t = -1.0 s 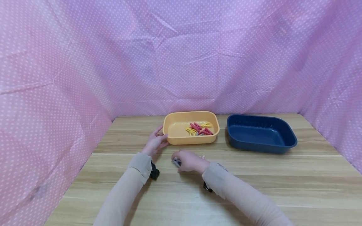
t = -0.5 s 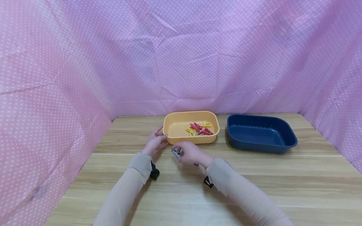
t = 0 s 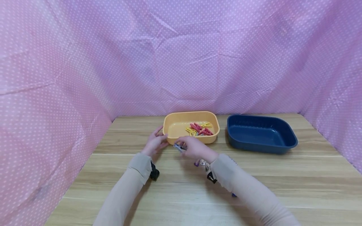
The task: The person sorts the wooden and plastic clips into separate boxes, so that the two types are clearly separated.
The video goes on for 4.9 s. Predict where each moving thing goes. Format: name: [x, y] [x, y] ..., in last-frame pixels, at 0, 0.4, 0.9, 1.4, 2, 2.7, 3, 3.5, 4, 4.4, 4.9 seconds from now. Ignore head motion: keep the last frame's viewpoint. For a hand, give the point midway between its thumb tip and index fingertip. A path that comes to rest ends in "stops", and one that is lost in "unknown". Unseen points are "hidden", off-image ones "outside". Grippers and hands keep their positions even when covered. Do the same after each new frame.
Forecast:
gray-blue plastic clip: [179, 148] [181, 140] [185, 136] [188, 123] [188, 127] [183, 136] [178, 135] stops
right hand: [175, 151] [178, 142] [182, 139] [186, 126] [186, 129] [182, 129] [185, 125] [207, 115] [242, 111] [284, 119] unknown

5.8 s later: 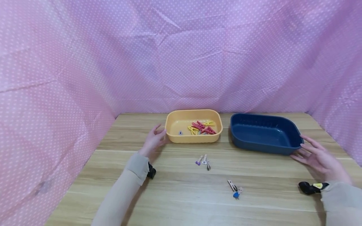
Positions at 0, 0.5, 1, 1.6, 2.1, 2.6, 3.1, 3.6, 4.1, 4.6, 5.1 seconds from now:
wooden clip with purple decoration: [200, 160] [200, 160] [200, 160] [200, 160] [201, 159] [200, 159] [200, 159] [198, 158] [198, 150] [199, 149] [201, 144]
wooden clip with white decoration: [205, 159] [205, 159] [205, 159] [205, 159] [205, 159] [205, 159] [205, 159] [205, 159] [198, 156] [197, 155] [202, 159]
left hand: [161, 128] [173, 135] [193, 155] [199, 157] [201, 162] [201, 162] [200, 162] [198, 159] [196, 151] [196, 149] [200, 144]
right hand: [304, 142] [304, 142] [304, 142] [304, 143] [305, 143] [299, 141] [298, 141] [298, 141] [297, 138] stops

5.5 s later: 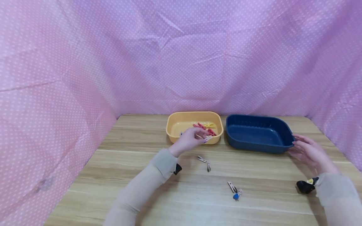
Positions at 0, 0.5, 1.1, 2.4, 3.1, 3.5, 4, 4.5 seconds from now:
wooden clip with purple decoration: [207, 139] [219, 131] [236, 123] hidden hidden hidden hidden hidden
left hand: [207, 139] [219, 130] [234, 123] [237, 124] [231, 129] [220, 133] [214, 143] [209, 151]

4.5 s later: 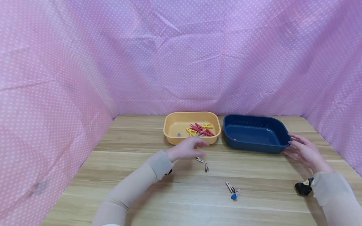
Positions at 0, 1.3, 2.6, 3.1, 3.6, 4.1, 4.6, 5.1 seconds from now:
wooden clip with white decoration: [200, 159] [200, 159] [199, 160] [200, 159] [200, 158] [201, 155] [203, 149] [208, 148]
left hand: [206, 151] [202, 160] [202, 164] [201, 163] [201, 159] [201, 156] [203, 149] [208, 148]

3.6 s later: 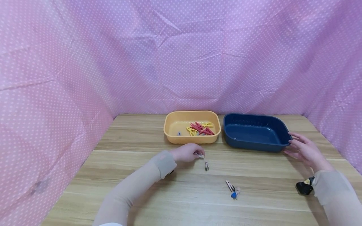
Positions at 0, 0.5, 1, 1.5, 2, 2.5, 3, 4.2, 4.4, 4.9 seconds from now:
wooden clip with white decoration: [200, 156] [201, 154] [202, 148] [207, 147] [216, 144] [224, 135] [229, 129] [237, 123] [232, 136] [232, 136]
left hand: [201, 158] [201, 154] [203, 148] [208, 147] [216, 145] [224, 137] [229, 130] [238, 123] stops

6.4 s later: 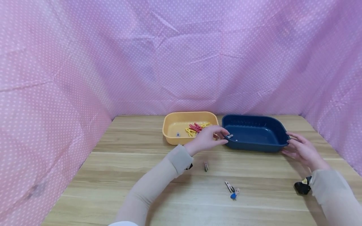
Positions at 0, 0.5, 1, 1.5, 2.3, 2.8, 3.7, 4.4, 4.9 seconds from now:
left hand: [228, 139] [223, 148] [217, 154] [213, 161] [211, 166] [209, 170] [210, 174] [211, 173] [212, 171]

